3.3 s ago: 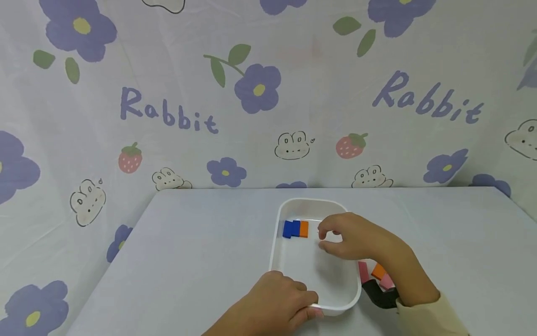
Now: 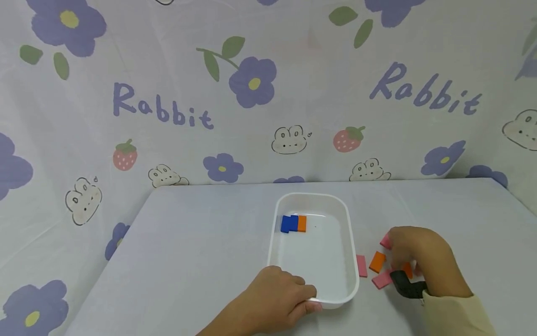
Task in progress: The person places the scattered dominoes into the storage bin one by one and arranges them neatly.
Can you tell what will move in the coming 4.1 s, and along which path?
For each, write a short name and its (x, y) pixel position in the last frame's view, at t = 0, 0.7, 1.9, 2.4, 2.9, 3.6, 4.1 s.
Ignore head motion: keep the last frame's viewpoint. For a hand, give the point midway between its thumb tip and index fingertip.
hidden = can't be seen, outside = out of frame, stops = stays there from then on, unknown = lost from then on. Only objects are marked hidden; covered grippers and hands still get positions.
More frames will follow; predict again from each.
orange domino: (409, 271) hidden (380, 224) (366, 217) (339, 220) (324, 226) (317, 228)
right hand: (384, 252) (387, 247) (367, 227) (355, 217) (333, 220) (319, 224) (315, 227)

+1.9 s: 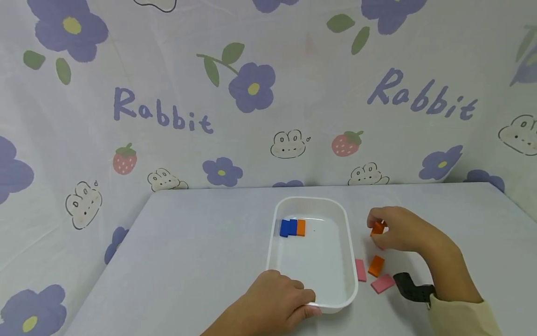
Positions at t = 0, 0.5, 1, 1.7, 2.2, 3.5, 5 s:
orange domino: (378, 228) (364, 221) (338, 224) (323, 229) (316, 231) (316, 234) (309, 227)
right hand: (366, 230) (353, 221) (331, 224) (318, 228) (314, 230) (316, 232) (314, 244)

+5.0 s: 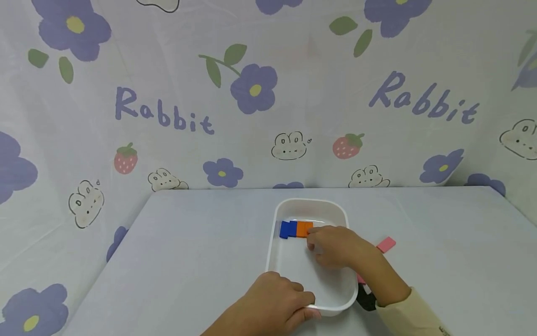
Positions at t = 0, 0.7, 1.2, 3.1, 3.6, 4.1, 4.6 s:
right hand: (314, 246) (317, 244) (329, 239) (369, 264) (367, 263) (362, 260) unknown

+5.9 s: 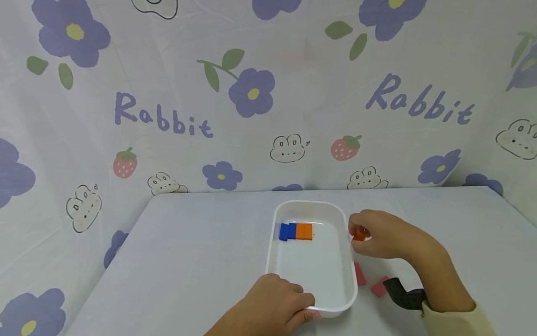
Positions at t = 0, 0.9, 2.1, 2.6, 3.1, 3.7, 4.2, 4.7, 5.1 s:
orange domino: (359, 234) (324, 249) hidden (322, 236) (317, 232) stops
right hand: (349, 236) (320, 245) (317, 257) (320, 256) (319, 255) (318, 252) (316, 249) (315, 248) (322, 243)

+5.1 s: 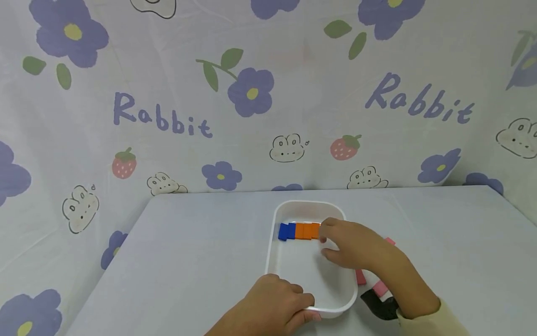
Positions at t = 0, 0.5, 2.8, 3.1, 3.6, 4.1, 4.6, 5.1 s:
pink domino: (380, 288) (380, 288) (381, 275) hidden hidden hidden (361, 237) (349, 238)
right hand: (322, 243) (354, 246) (362, 257) (361, 255) (357, 255) (356, 248) (352, 236) (339, 237)

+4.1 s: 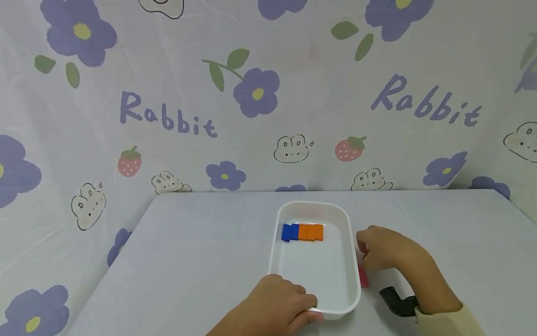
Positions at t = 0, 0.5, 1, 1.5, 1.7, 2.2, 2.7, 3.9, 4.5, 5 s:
pink domino: hidden (365, 239) (353, 240) (335, 254) (328, 261) (314, 269) (300, 270) (284, 253) (283, 248) (283, 248)
right hand: (360, 250) (356, 238) (343, 239) (328, 250) (324, 255) (312, 261) (299, 260) (295, 271) (292, 265) (288, 270)

